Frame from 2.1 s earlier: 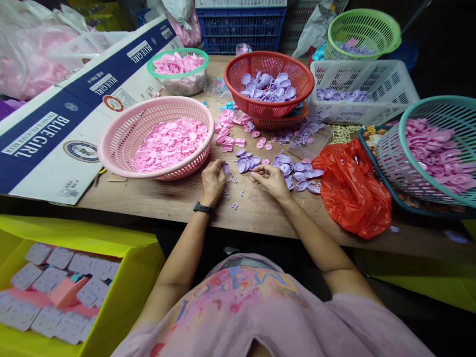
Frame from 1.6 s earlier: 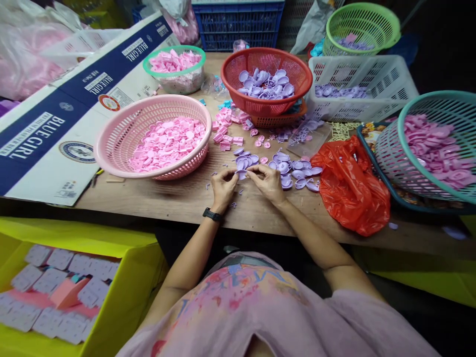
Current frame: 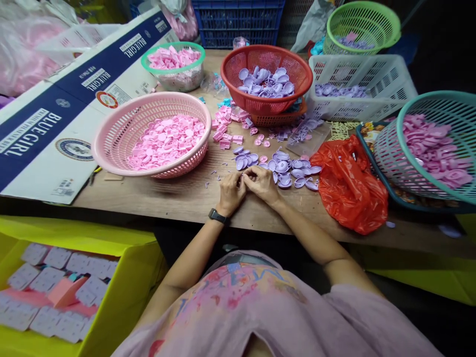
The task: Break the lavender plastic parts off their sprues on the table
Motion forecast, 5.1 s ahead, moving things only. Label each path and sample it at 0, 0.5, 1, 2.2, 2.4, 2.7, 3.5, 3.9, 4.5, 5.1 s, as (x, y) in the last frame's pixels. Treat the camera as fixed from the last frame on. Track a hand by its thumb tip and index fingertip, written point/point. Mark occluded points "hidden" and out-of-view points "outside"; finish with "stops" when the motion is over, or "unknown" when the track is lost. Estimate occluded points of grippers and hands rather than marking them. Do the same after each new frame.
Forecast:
lavender round plastic part: (242, 173) (294, 157) hidden hidden hidden hidden hidden hidden hidden hidden
left hand: (243, 179)/(245, 175) (239, 165)/(238, 162) (235, 164)/(235, 165) stops
right hand: (245, 175)/(244, 178) (291, 152)/(287, 154) (237, 192)/(238, 190) (247, 186)/(242, 184) (247, 187)/(243, 186) (247, 187)/(243, 186) (239, 183)/(236, 182) (242, 186)/(241, 185) (247, 185)/(241, 187) (246, 183)/(241, 183)

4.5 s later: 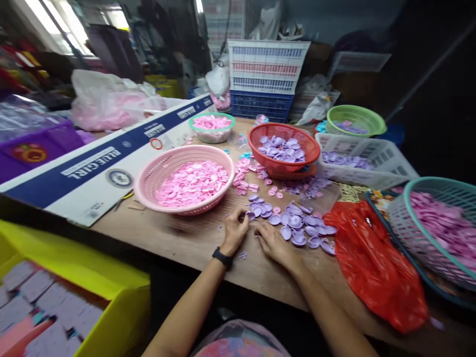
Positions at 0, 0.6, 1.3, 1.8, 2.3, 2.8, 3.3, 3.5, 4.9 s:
lavender round plastic part: (250, 215) (251, 215) (253, 215) (254, 216) (258, 217) (259, 219) (260, 221) (261, 221) hidden
left hand: (248, 215)/(251, 215) (250, 215)/(250, 213) (251, 216)/(249, 211) (253, 216)/(251, 212) (257, 218)/(257, 220) (258, 219)/(257, 222) (259, 223)/(260, 226) (260, 225)/(261, 229) (241, 205)/(240, 207)
right hand: (261, 235)/(254, 236) (259, 233)/(254, 231) (260, 236)/(255, 228) (263, 217)/(260, 216) (262, 218)/(261, 218) (262, 219)/(261, 221) (263, 220)/(262, 223) (264, 221)/(262, 224) (250, 234)/(245, 231)

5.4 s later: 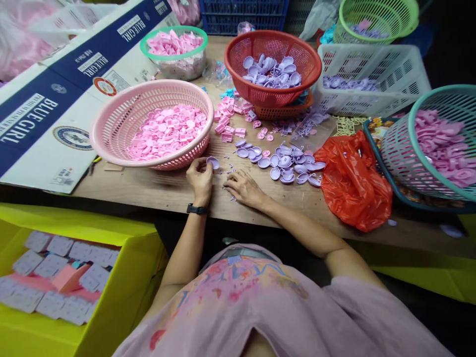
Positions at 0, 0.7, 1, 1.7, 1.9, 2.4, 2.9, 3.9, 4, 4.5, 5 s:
lavender round plastic part: (213, 163) (236, 166) (242, 167) (241, 167) (241, 167) (241, 167) (243, 169) (304, 151) (302, 151) hidden hidden
left hand: (211, 162)/(210, 160) (234, 163)/(234, 162) (239, 164)/(239, 167) (241, 166)/(241, 171) (241, 166)/(241, 171) (241, 168)/(242, 172) (243, 173)/(244, 177) (241, 155)/(239, 148) (241, 155)/(240, 149) (229, 157)/(230, 155) (228, 159)/(229, 157)
right hand: (226, 189)/(224, 187) (244, 168)/(241, 169) (247, 162)/(247, 163) (243, 165)/(243, 166) (243, 165)/(243, 167) (243, 166)/(243, 168) (244, 168)/(244, 172) (302, 146)/(297, 149) (298, 147)/(295, 150) (243, 179)/(240, 179) (242, 180)/(242, 182)

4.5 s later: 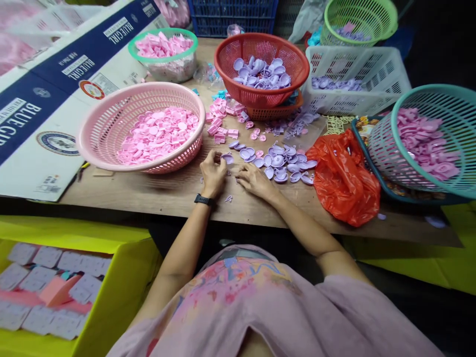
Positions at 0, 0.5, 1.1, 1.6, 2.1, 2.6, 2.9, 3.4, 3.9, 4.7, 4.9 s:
lavender round plastic part: (228, 159) (227, 163) (233, 165) (237, 167) (238, 168) (239, 168) (243, 166) hidden hidden hidden hidden
lavender round plastic part: hidden hidden hidden hidden hidden hidden hidden (237, 169) (234, 156) (237, 161) (232, 156)
left hand: (223, 159)/(224, 157) (222, 160)/(223, 158) (229, 163)/(231, 164) (237, 167)/(237, 171) (237, 169)/(239, 171) (238, 172)/(240, 174) (243, 172)/(244, 170) (237, 147)/(238, 142) (232, 158)/(237, 157) (236, 159)/(234, 158) (232, 155)/(232, 157)
right hand: (237, 180)/(235, 180) (237, 181)/(236, 183) (241, 166)/(242, 167) (240, 165)/(242, 168) (242, 167)/(242, 170) (241, 168)/(241, 171) (247, 163)/(247, 166) (254, 160)/(250, 160) (259, 165)/(251, 165) (227, 199)/(228, 191) (230, 194)/(230, 194)

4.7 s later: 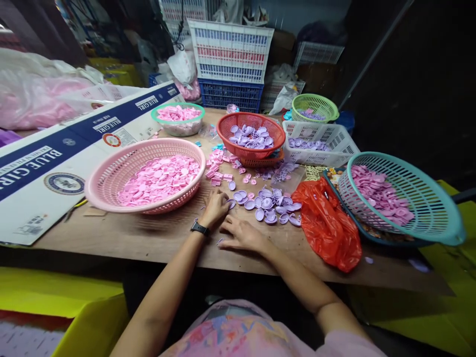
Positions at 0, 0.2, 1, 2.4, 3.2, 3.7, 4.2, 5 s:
lavender round plastic part: (231, 203) (228, 199) (228, 208) (229, 211) (242, 203) (280, 193) hidden hidden
lavender round plastic part: (232, 185) (232, 185) (232, 185) (232, 185) (232, 185) (233, 185) (224, 197) (230, 205)
left hand: (230, 201)/(229, 200) (227, 197)/(227, 199) (230, 204)/(227, 207) (231, 213)/(231, 218) (240, 214)/(238, 207) (236, 198)/(239, 194) (222, 197)/(222, 193) (231, 202)/(228, 203)
right hand: (220, 242)/(222, 233) (223, 236)/(223, 236) (234, 207)/(233, 204) (234, 211)/(234, 215) (247, 199)/(246, 203) (275, 191)/(273, 191) (229, 232)/(228, 234) (238, 207)/(237, 207)

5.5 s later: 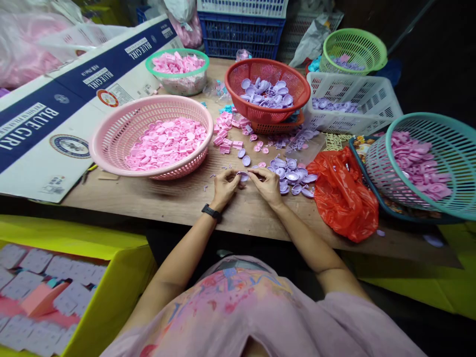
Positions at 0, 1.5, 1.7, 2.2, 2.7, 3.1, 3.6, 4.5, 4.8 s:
lavender round plastic part: (244, 178) (245, 179) (245, 178) (296, 163) hidden hidden hidden hidden hidden
lavender round plastic part: (246, 161) (246, 161) (246, 161) (246, 161) (241, 153) (217, 166) (230, 173) (239, 177) (238, 177)
left hand: (244, 174)/(242, 174) (244, 182)/(245, 185) (244, 183)/(245, 186) (244, 169)/(247, 163) (239, 166)/(242, 167) (217, 164)/(214, 166) (229, 170)/(229, 170) (239, 178)/(241, 177) (240, 178)/(241, 177)
right hand: (249, 172)/(246, 171) (248, 180)/(245, 183) (247, 180)/(245, 182) (290, 158)/(286, 158) (279, 163)/(275, 164) (236, 187)/(229, 183) (241, 185)/(238, 185) (242, 174)/(238, 176) (239, 179)/(235, 179)

